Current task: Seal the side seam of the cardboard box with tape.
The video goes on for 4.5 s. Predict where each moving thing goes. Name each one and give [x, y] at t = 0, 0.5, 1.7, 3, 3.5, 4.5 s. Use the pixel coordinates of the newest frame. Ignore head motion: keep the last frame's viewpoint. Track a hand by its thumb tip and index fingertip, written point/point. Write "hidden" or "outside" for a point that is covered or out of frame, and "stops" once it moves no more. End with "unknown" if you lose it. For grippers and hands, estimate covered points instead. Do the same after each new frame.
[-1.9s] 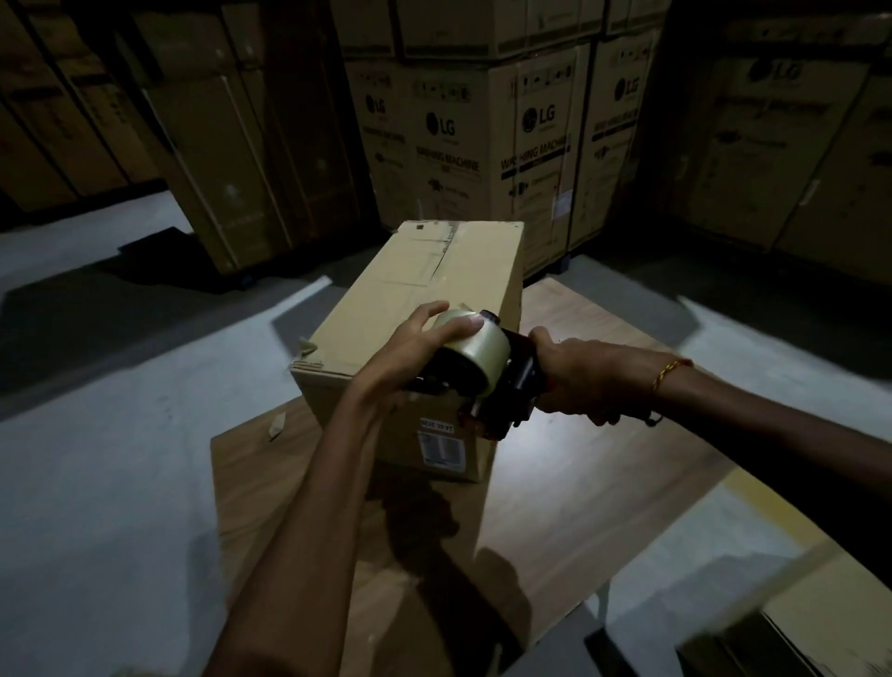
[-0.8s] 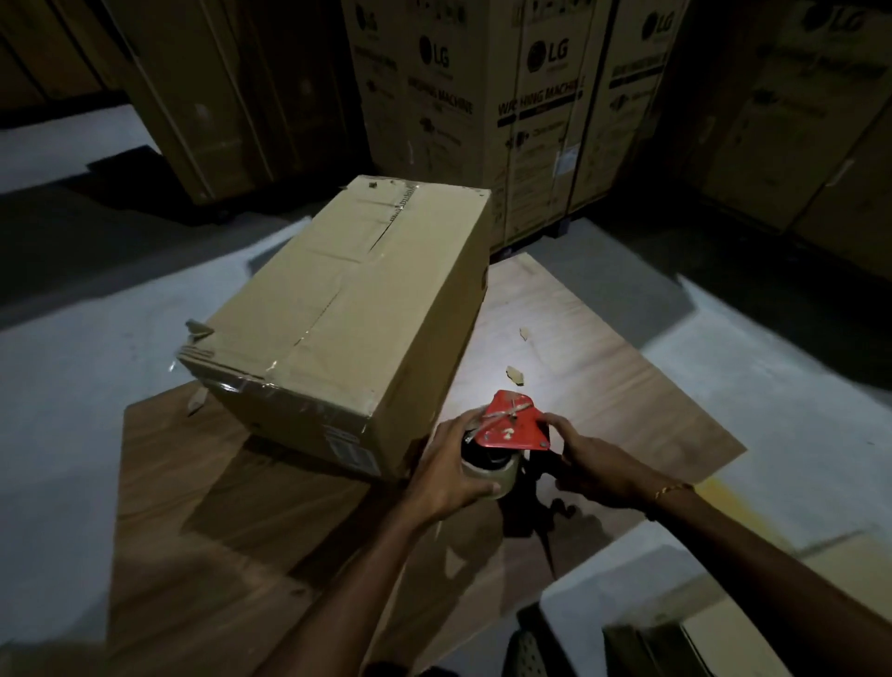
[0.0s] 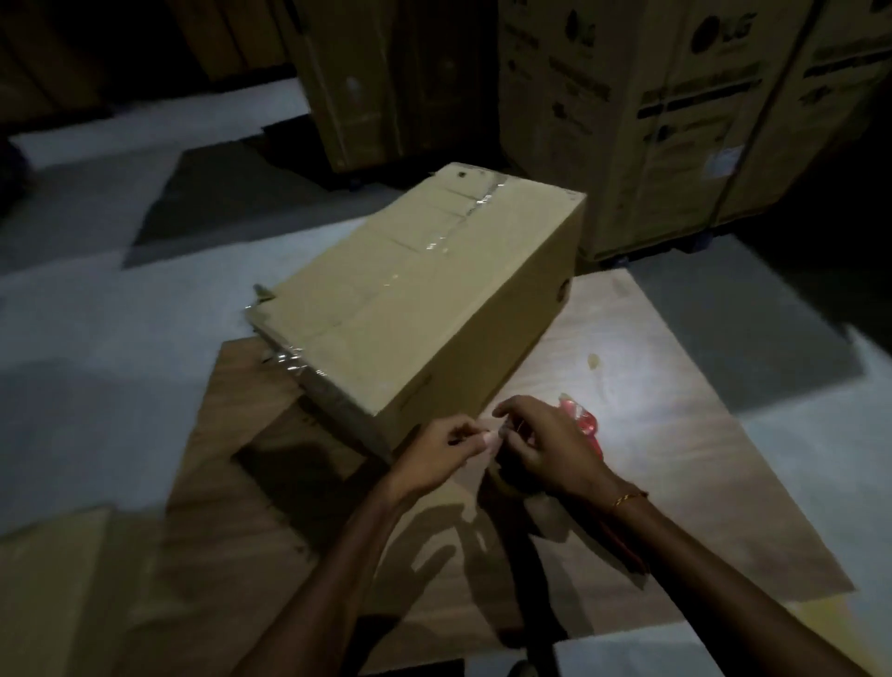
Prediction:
left hand: [490, 438]/[491, 436] [364, 427]/[374, 422] [333, 438]/[338, 432] [307, 401]/[315, 404] [290, 406]/[292, 401] [271, 347]/[272, 353]
right hand: [504, 432]/[496, 418] [392, 425]/[379, 401] [337, 430]/[345, 413] [289, 398]/[322, 391] [300, 411]/[324, 386] [270, 368]/[302, 356]

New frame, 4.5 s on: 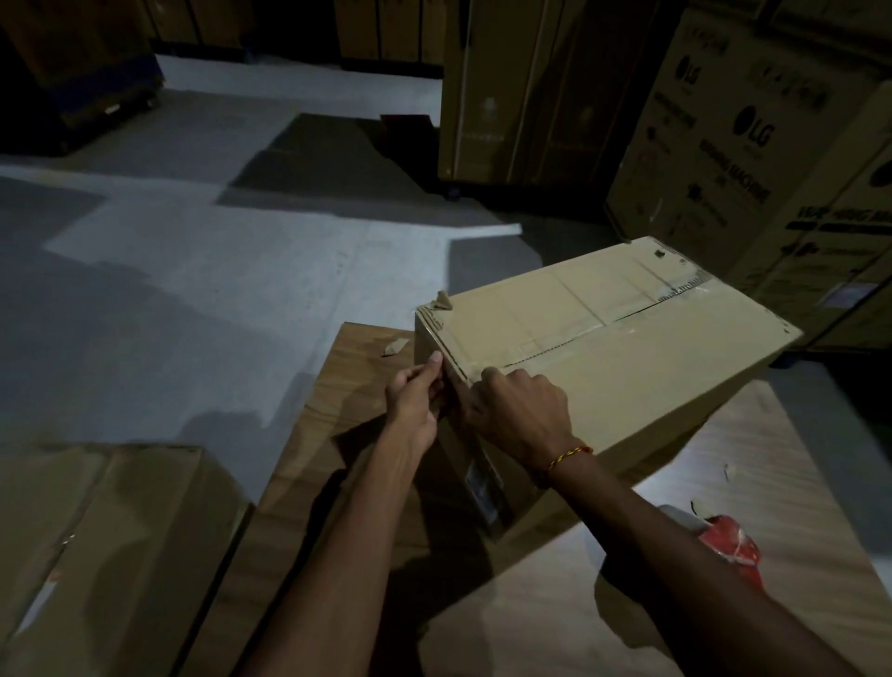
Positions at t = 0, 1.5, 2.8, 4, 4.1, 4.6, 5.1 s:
long taped cardboard box: [599, 366] [599, 366] [599, 366] [521, 384] [514, 389] [416, 462] [403, 491]
left hand: [444, 362]/[439, 366] [423, 307]/[432, 318] [473, 333]/[474, 310] [610, 360]/[590, 326] [610, 365]/[582, 330] [546, 311]/[520, 285] [495, 293]/[497, 301]
right hand: [465, 392]/[493, 388] [442, 359]/[455, 355] [469, 441]/[470, 405] [668, 297]/[677, 289] [661, 300]/[668, 293] [606, 361]/[611, 341] [599, 392]/[597, 366]

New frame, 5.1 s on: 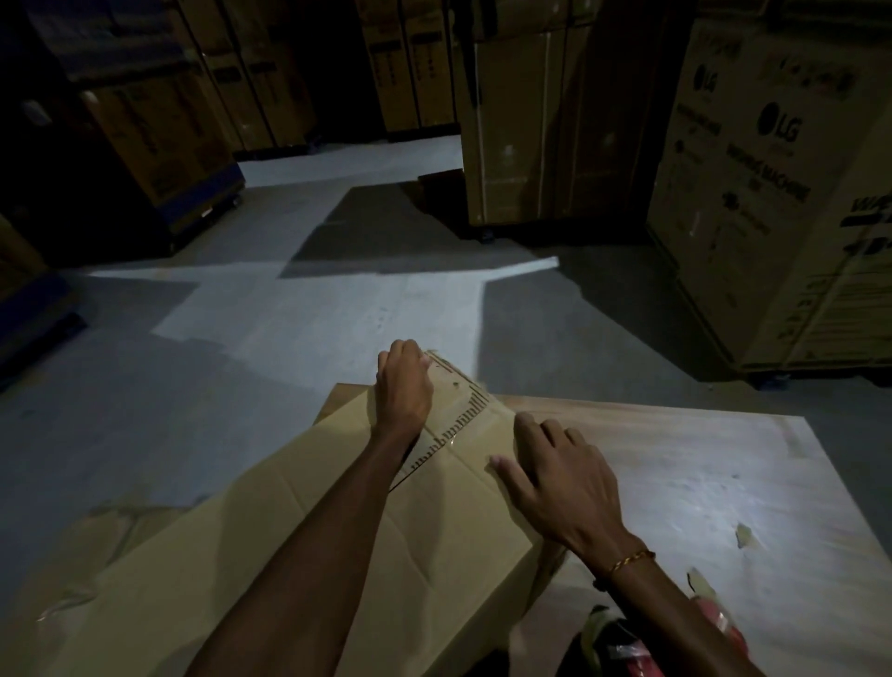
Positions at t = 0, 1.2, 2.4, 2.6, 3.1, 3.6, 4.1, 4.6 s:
red and black tape dispenser with clear tape roll: [649, 642] [649, 642] [649, 642] [649, 642] [657, 657] [663, 648] [725, 526] [647, 377]
long taped cardboard box: [334, 558] [334, 562] [313, 550] stops
left hand: [422, 353]/[424, 361] [373, 368]/[380, 362] [381, 366]/[384, 361] [375, 363]/[375, 348] [583, 508]/[569, 507] [606, 518]/[604, 521] [597, 468]/[596, 458] [535, 409]/[574, 451]
right hand: [496, 455]/[516, 423] [479, 471]/[504, 438] [449, 489]/[487, 448] [458, 490]/[488, 449] outside/[660, 644] outside/[722, 667] [721, 609]/[775, 587] [640, 467]/[693, 413]

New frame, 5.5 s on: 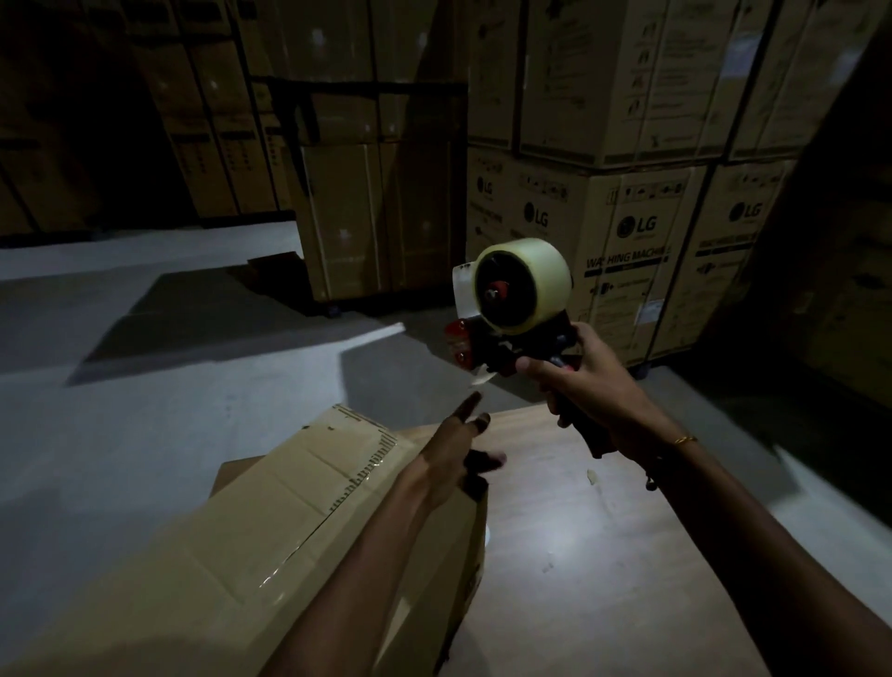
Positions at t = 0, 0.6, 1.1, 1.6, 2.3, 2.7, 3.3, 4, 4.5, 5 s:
red and black tape dispenser with clear tape roll: [517, 315] [507, 335] [462, 371] [408, 381] [396, 387] [397, 392] [400, 393] [393, 393] [435, 412] [436, 409]
left hand: [484, 415]/[479, 394] [448, 401]/[456, 398] [368, 387]/[369, 396] [337, 384]/[333, 391] [335, 399]/[332, 411] [330, 401]/[330, 419] [333, 398]/[327, 416] [350, 446]/[334, 398] [373, 421]/[341, 400] [392, 450]/[360, 412]
right hand: [524, 364]/[544, 327] [515, 384]/[534, 347] [483, 429]/[496, 380] [428, 433]/[440, 391] [422, 435]/[432, 394] [425, 439]/[432, 398] [428, 442]/[434, 394] [429, 435]/[433, 397] [472, 456]/[474, 418] [472, 452]/[470, 408]

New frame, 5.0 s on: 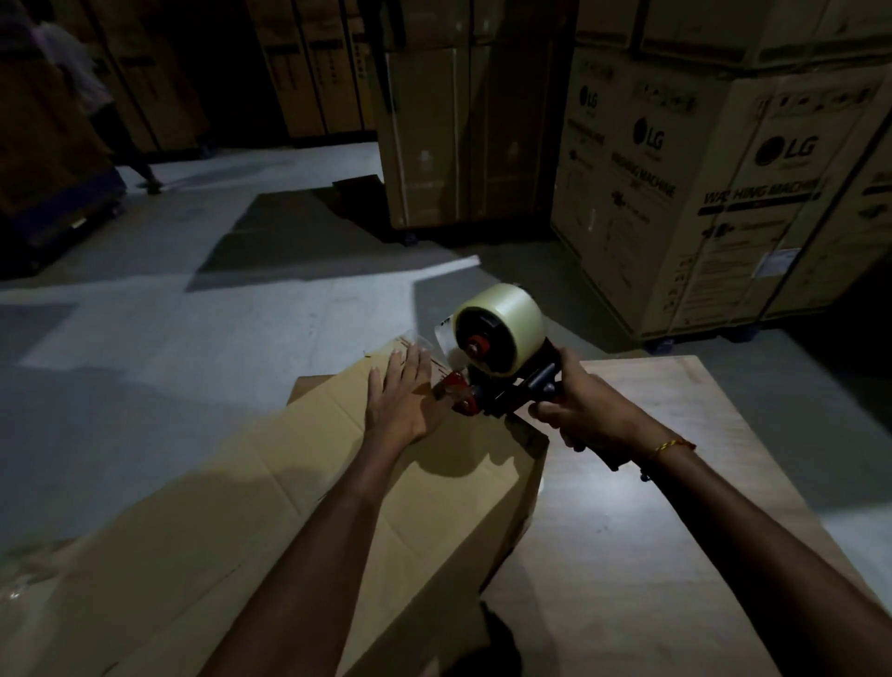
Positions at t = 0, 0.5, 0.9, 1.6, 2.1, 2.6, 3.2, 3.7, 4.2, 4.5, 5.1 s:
red and black tape dispenser with clear tape roll: [498, 356] [503, 358] [500, 359] [511, 364] [541, 379] [540, 378] [552, 380] [601, 413] [595, 417] [602, 416] [603, 412]
left hand: [449, 390]/[420, 347] [454, 386]/[422, 348] [450, 388]/[422, 347] [452, 387]/[421, 347] [480, 412]/[458, 364] [484, 413]/[453, 365] [481, 416]/[454, 365] [511, 406]/[455, 365] [547, 355]/[537, 378] [640, 346]/[567, 350] [624, 344]/[600, 332]
right hand: [534, 405]/[537, 357] [536, 408]/[543, 370] [535, 407]/[541, 365] [552, 413]/[553, 363] [579, 431]/[584, 384] [578, 429]/[583, 386] [588, 434]/[592, 384] [651, 470]/[649, 419] [642, 470]/[640, 420] [643, 465]/[638, 413] [647, 461]/[641, 412]

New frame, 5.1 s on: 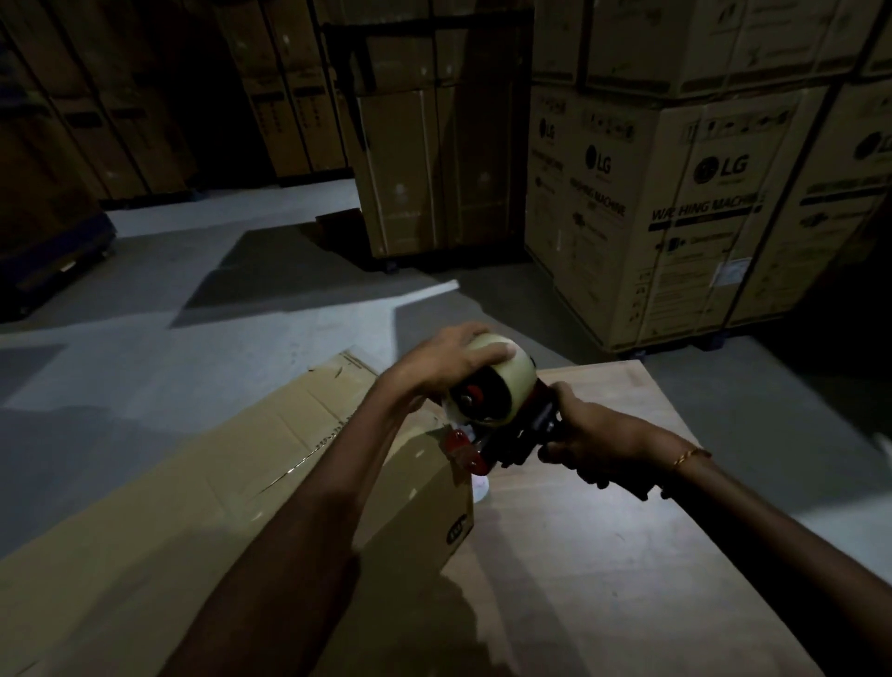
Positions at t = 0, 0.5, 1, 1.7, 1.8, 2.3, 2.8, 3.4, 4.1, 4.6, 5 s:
red and black tape dispenser with clear tape roll: [500, 405] [496, 412] [491, 417] [485, 403] [489, 406] [476, 416] [478, 425] [564, 479] [584, 519] stops
left hand: [508, 341]/[497, 333] [523, 351]/[495, 345] [510, 365]/[476, 344] [445, 370]/[451, 375] [446, 369]/[457, 371] [467, 347]/[476, 386] [483, 378]/[470, 354] [567, 506]/[533, 419] [540, 570]/[537, 465] [475, 436]/[475, 433] [462, 442]/[433, 430]
right hand: [541, 447]/[539, 404] [541, 440]/[542, 404] [548, 443]/[530, 380] [544, 434]/[541, 397] [552, 435]/[548, 400] [541, 447]/[539, 403] [541, 457]/[539, 408] [611, 525]/[600, 458] [629, 547]/[620, 517] [500, 441]/[493, 444] [463, 420]/[466, 438]

